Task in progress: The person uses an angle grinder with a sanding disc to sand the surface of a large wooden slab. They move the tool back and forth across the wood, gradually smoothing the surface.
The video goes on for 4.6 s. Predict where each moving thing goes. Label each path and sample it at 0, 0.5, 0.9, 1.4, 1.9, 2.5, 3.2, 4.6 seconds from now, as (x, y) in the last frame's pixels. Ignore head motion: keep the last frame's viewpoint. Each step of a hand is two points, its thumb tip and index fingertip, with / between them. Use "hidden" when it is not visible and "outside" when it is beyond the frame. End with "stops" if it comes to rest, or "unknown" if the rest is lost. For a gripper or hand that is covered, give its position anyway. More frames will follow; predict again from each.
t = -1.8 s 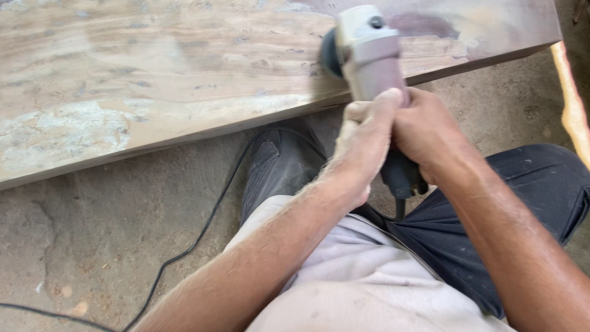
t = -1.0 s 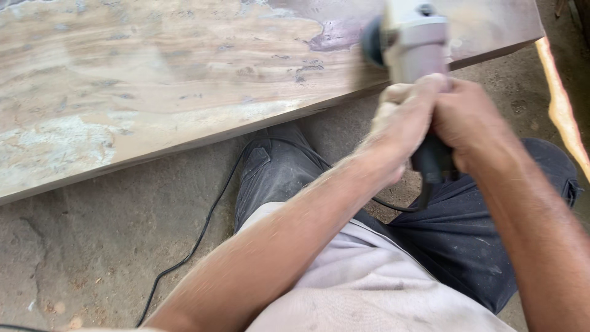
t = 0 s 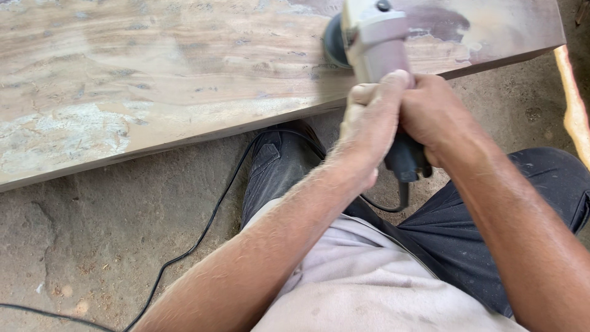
corded angle grinder with sanding disc: (384, 72) (421, 56) (454, 70) (366, 72) (478, 45) (444, 58) (442, 57) (398, 54)
left hand: (401, 78)/(397, 91) (441, 64)/(437, 84) (475, 79)/(461, 94) (382, 79)/(385, 96) (506, 49)/(488, 73) (467, 65)/(440, 82) (464, 59)/(443, 80) (419, 60)/(402, 78)
right hand: (367, 92)/(379, 103) (411, 75)/(411, 84) (435, 88)/(434, 97) (352, 97)/(366, 102) (466, 60)/(462, 75) (426, 75)/(433, 90) (431, 78)/(427, 87) (396, 71)/(397, 79)

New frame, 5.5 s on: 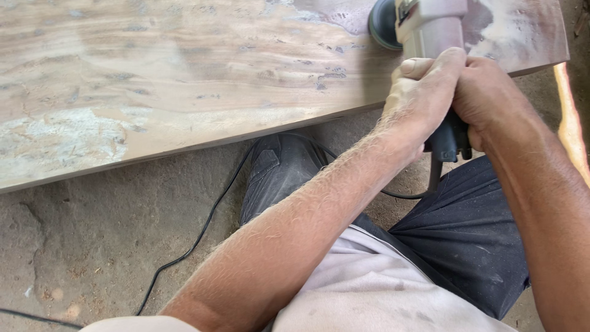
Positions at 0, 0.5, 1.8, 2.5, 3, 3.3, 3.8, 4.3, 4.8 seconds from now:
corded angle grinder with sanding disc: (434, 51) (408, 67) (458, 53) (494, 57) (412, 63) (480, 56) (484, 32) (413, 35) (413, 28)
left hand: (455, 60)/(450, 80) (431, 78)/(410, 89) (479, 61)/(469, 80) (521, 65)/(498, 75) (435, 73)/(413, 86) (502, 64)/(482, 79) (510, 36)/(490, 50) (433, 40)/(419, 57) (436, 35)/(429, 54)
right hand: (420, 68)/(423, 78) (386, 89)/(389, 94) (448, 72)/(442, 79) (474, 73)/(466, 84) (397, 89)/(401, 91) (469, 74)/(460, 82) (463, 43)/(456, 59) (403, 58)/(404, 66) (401, 50)/(404, 61)

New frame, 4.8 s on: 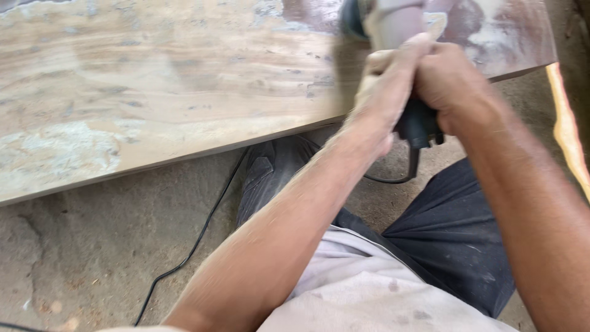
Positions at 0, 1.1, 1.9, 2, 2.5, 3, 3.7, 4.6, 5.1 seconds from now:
corded angle grinder with sanding disc: (401, 37) (344, 50) (434, 39) (418, 42) (336, 47) (479, 25) (364, 15) (468, 11) (393, 23)
left hand: (422, 43)/(419, 61) (357, 61)/(360, 75) (454, 42)/(436, 59) (440, 48)/(426, 66) (353, 54)/(344, 64) (507, 25)/(485, 49) (379, 16)/(397, 49) (490, 17)/(442, 47) (411, 24)/(407, 51)
right hand: (390, 58)/(394, 68) (330, 74)/(343, 82) (407, 55)/(410, 68) (396, 62)/(401, 74) (325, 76)/(342, 79) (456, 33)/(450, 50) (346, 37)/(355, 48) (442, 22)/(442, 41) (380, 44)/(385, 58)

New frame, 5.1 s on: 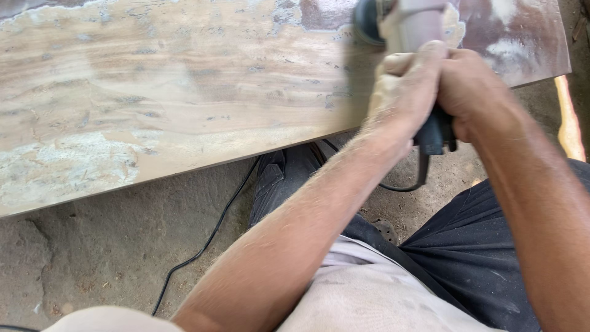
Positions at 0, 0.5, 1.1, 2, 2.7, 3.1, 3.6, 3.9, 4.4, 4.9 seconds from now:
corded angle grinder with sanding disc: (419, 41) (452, 48) (493, 41) (405, 61) (466, 31) (409, 33) (323, 42) (442, 14) (406, 14) (304, 43)
left hand: (440, 46)/(429, 67) (470, 58)/(459, 74) (512, 50)/(465, 70) (426, 69)/(411, 84) (486, 36)/(439, 58) (431, 38)/(400, 57) (334, 51)/(334, 64) (463, 13)/(461, 33) (428, 14)/(398, 47) (314, 53)/(312, 65)
right hand: (405, 63)/(407, 73) (438, 69)/(434, 75) (477, 54)/(463, 70) (387, 83)/(394, 91) (440, 43)/(437, 58) (392, 53)/(397, 66) (309, 73)/(329, 73) (433, 23)/(427, 39) (388, 34)/(387, 45) (293, 76)/(313, 72)

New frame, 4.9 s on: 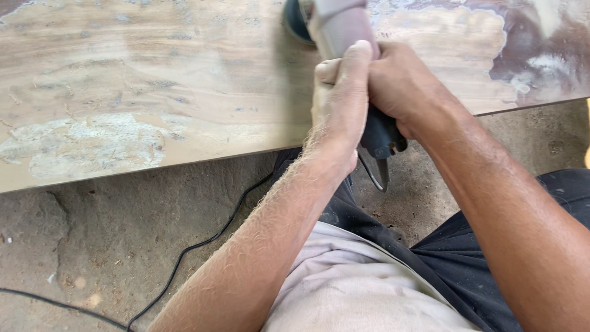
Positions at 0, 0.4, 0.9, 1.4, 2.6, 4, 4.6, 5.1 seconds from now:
corded angle grinder with sanding disc: (349, 41) (447, 39) (409, 42) (456, 64) (488, 13) (519, 27) (440, 17) (513, 16)
left hand: (361, 53)/(352, 65) (470, 44)/(445, 61) (431, 41)/(417, 60) (478, 70)/(450, 82) (521, 15)/(455, 42) (546, 32)/(481, 55) (455, 22)/(433, 39) (534, 17)/(501, 40)
right hand: (336, 75)/(352, 72) (433, 52)/(429, 62) (389, 62)/(396, 73) (429, 82)/(431, 89) (474, 21)/(462, 29) (496, 36)/(483, 48) (432, 40)/(434, 52) (495, 24)/(485, 38)

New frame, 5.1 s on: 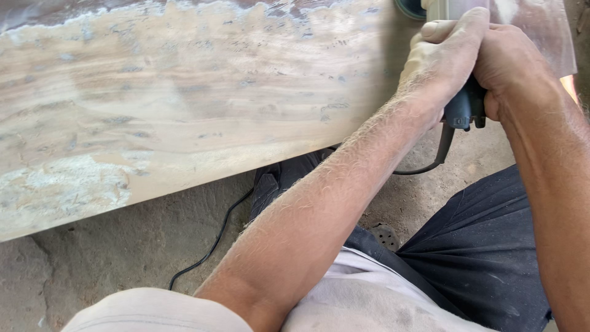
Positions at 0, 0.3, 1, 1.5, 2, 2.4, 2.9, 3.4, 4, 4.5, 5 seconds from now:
corded angle grinder with sanding disc: (459, 18) (360, 36) (397, 33) (288, 48) (358, 38) (372, 52) (321, 33) (408, 19) (415, 18) (302, 32) outside
left hand: (478, 19)/(454, 40) (374, 42)/(358, 55) (414, 38)/(411, 48) (297, 54)/(297, 61) (372, 47)/(362, 59) (390, 54)/(388, 71) (333, 36)/(355, 50) outside/(429, 25) (441, 1)/(416, 37) (310, 41)/(317, 54) outside/(449, 10)
right hand: (441, 30)/(436, 43) (356, 61)/(369, 63) (392, 50)/(393, 62) (268, 83)/(294, 80) (356, 65)/(363, 70) (351, 78)/(359, 81) (305, 60)/(321, 70) (399, 24)/(392, 26) (399, 18)/(395, 30) (291, 56)/(306, 58) outside/(426, 14)

